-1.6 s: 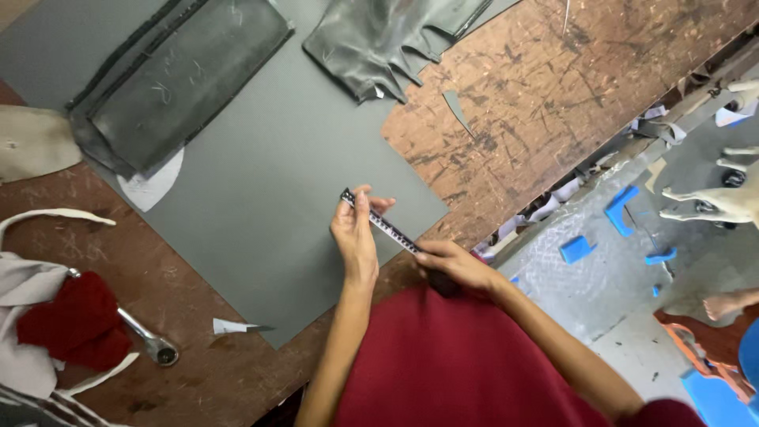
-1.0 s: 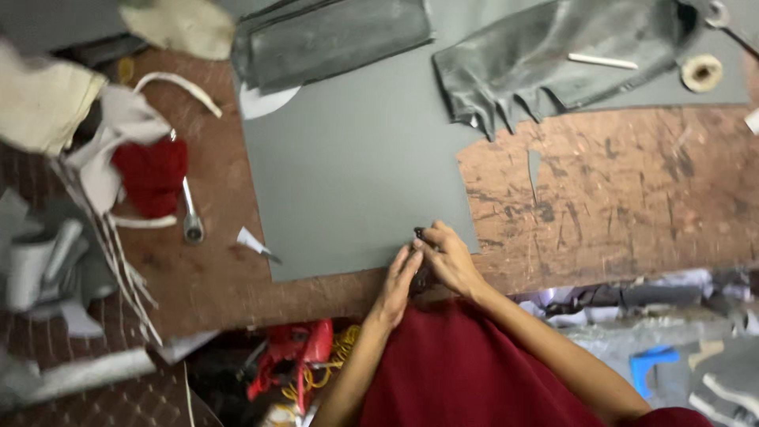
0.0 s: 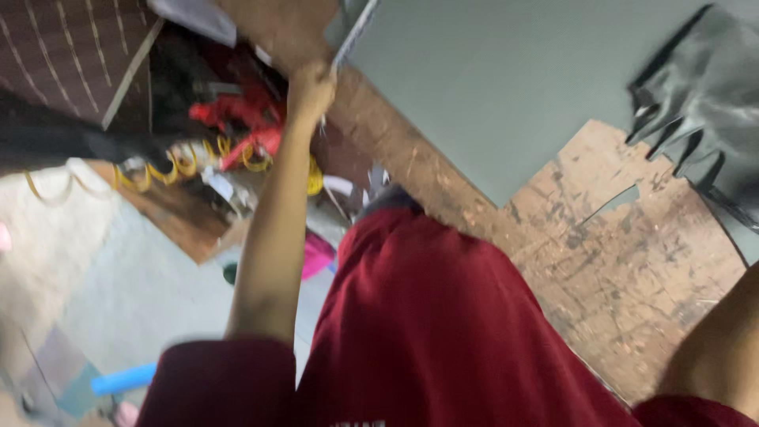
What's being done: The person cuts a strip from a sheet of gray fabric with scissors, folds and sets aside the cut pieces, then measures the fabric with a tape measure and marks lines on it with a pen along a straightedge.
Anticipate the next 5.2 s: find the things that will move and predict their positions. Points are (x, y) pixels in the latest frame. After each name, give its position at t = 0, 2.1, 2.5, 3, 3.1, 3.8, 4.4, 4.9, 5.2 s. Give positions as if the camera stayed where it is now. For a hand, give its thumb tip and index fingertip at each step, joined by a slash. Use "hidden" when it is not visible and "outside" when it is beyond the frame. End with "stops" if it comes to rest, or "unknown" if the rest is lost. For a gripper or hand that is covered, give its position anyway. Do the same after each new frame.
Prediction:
tape measure: (352, 36) (351, 47) (349, 48) (352, 53) (352, 52) (363, 38) (363, 36) (404, 77) (445, 24)
white marking pen: hidden hidden hidden outside outside outside outside (493, 76) (519, 58)
left hand: (338, 62)/(332, 73) (331, 79)/(327, 72) (331, 73)/(326, 69) (332, 79)/(329, 79) (331, 79)/(328, 78) (331, 84)/(327, 86) (331, 81)/(327, 83) (347, 75)/(335, 75) outside

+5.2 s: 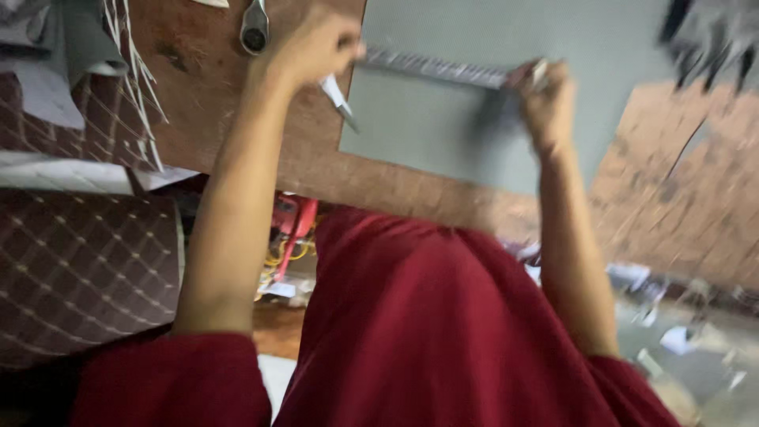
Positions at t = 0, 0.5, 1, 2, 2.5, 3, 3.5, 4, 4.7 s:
tape measure: (427, 66) (467, 50) (467, 62) (473, 61) (474, 62) (467, 64) (464, 64) (450, 59) (477, 62)
white marking pen: (540, 75) (605, 84) (613, 92) (631, 107) (626, 127) (622, 145) (620, 140) (622, 144) (626, 100)
left hand: (356, 49)/(346, 47) (357, 24)/(350, 13) (350, 31)/(343, 28) (346, 26)/(340, 19) (339, 29)/(336, 22) (333, 25)/(322, 20) stops
right hand: (518, 69)/(522, 75) (580, 77)/(589, 66) unknown

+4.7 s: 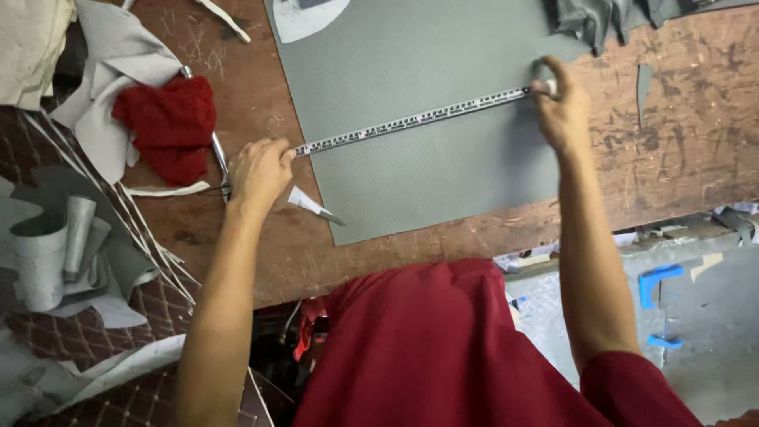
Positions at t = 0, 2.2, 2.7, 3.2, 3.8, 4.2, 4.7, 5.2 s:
tape measure: (409, 122) outside outside (392, 87) (406, 141) (411, 130) stops
white marking pen: (550, 88) hidden hidden hidden (560, 105) stops
left hand: (289, 152)/(283, 153) outside outside (249, 118)/(235, 121) (289, 168)/(278, 170) (291, 157)/(284, 152) (292, 155)/(287, 154) (294, 156)/(288, 157)

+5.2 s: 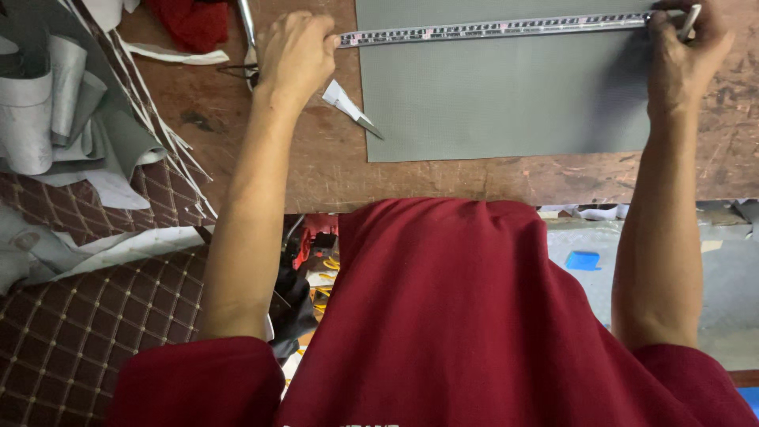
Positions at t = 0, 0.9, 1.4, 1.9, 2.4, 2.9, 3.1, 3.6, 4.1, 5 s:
tape measure: (489, 30) (489, 30) (490, 30) (479, 33) (469, 32) (462, 34) (469, 32) (457, 32) (481, 135) (476, 139)
white marking pen: (688, 25) (697, 24) (704, 21) (724, 101) (691, 83) (664, 81) (663, 71) (692, 82) (634, 137) (632, 146)
left hand: (334, 38)/(326, 38) (334, 36)/(325, 38) (334, 36)/(324, 36) (326, 42)/(316, 37) (324, 43)/(308, 38) (322, 43)/(305, 42) (325, 42)/(309, 36) (323, 45)/(307, 42) (344, 142)/(336, 140) (343, 143)/(336, 143)
right hand: (659, 18)/(660, 12) outside/(672, 3) outside/(677, 9) outside/(729, 45) (702, 61)/(671, 56) (655, 49)/(648, 67) (653, 56)/(650, 52) (678, 59)/(666, 65) (621, 138)/(620, 120) (608, 142)/(610, 128)

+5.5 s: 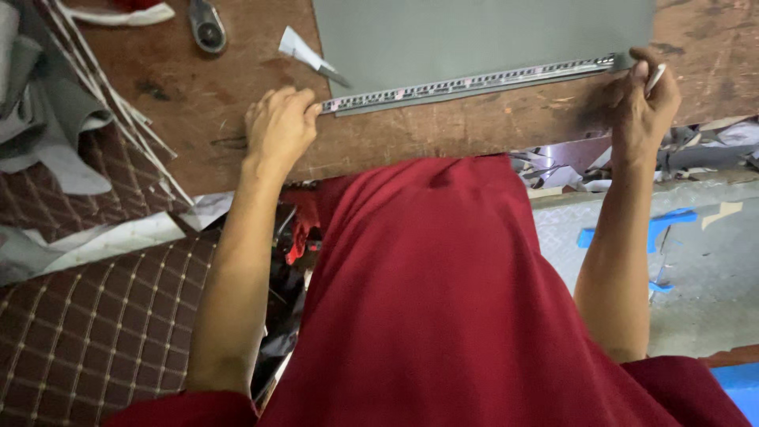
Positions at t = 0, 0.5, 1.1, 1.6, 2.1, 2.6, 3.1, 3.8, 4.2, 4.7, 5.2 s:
tape measure: (463, 84) (461, 85) (462, 84) (465, 84) (464, 86) (467, 86) (461, 89) (450, 91) (449, 88) (452, 81) (451, 55)
white marking pen: (653, 79) (663, 114) (663, 104) (663, 104) (659, 107) (663, 107) (672, 108) (636, 103) (637, 96) (669, 114) (681, 46)
left hand: (316, 107)/(308, 109) (316, 106)/(305, 108) (318, 108)/(305, 108) (319, 108)/(305, 108) (319, 108)/(307, 109) (320, 107)/(312, 109) (322, 108)/(315, 104) (315, 109)/(301, 106) (313, 114)/(300, 106) (315, 112)/(299, 106) (382, 139)/(371, 147)
right hand: (637, 66)/(630, 55) (660, 96)/(639, 89) (660, 85)/(646, 74) (659, 87)/(652, 72) (636, 98)/(657, 69) (627, 109)/(659, 69) (729, 87)/(672, 73) (619, 84)/(613, 78) (622, 82)/(614, 77) (656, 98)/(643, 96) (664, 24)/(646, 22)

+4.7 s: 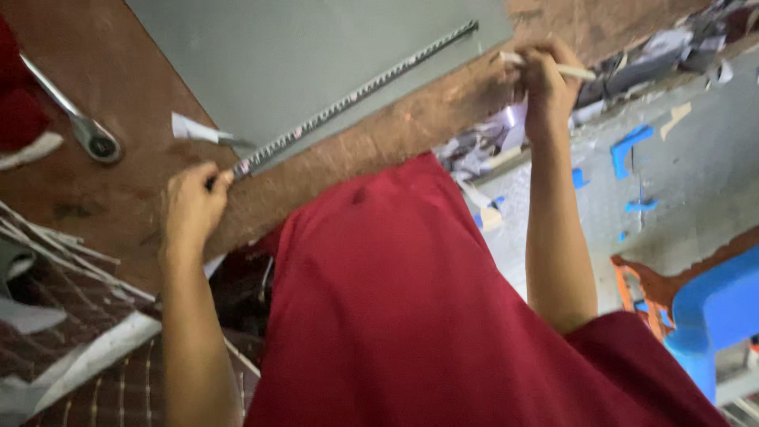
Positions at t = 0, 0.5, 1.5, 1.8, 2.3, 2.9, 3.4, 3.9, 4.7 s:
tape measure: (351, 100) (333, 81) (453, 41) (454, 50) (448, 38) (430, 3) (426, 12) stops
white marking pen: (550, 66) (532, 5) outside outside outside outside outside outside outside
left hand: (231, 174)/(215, 173) (300, 178)/(295, 188) (498, 111)/(473, 88) (491, 116)/(467, 89) (495, 117)/(467, 89) (492, 115)/(461, 84) (489, 119)/(460, 90) stops
right hand: (533, 55)/(522, 57) outside (445, 15)/(442, 2) unknown

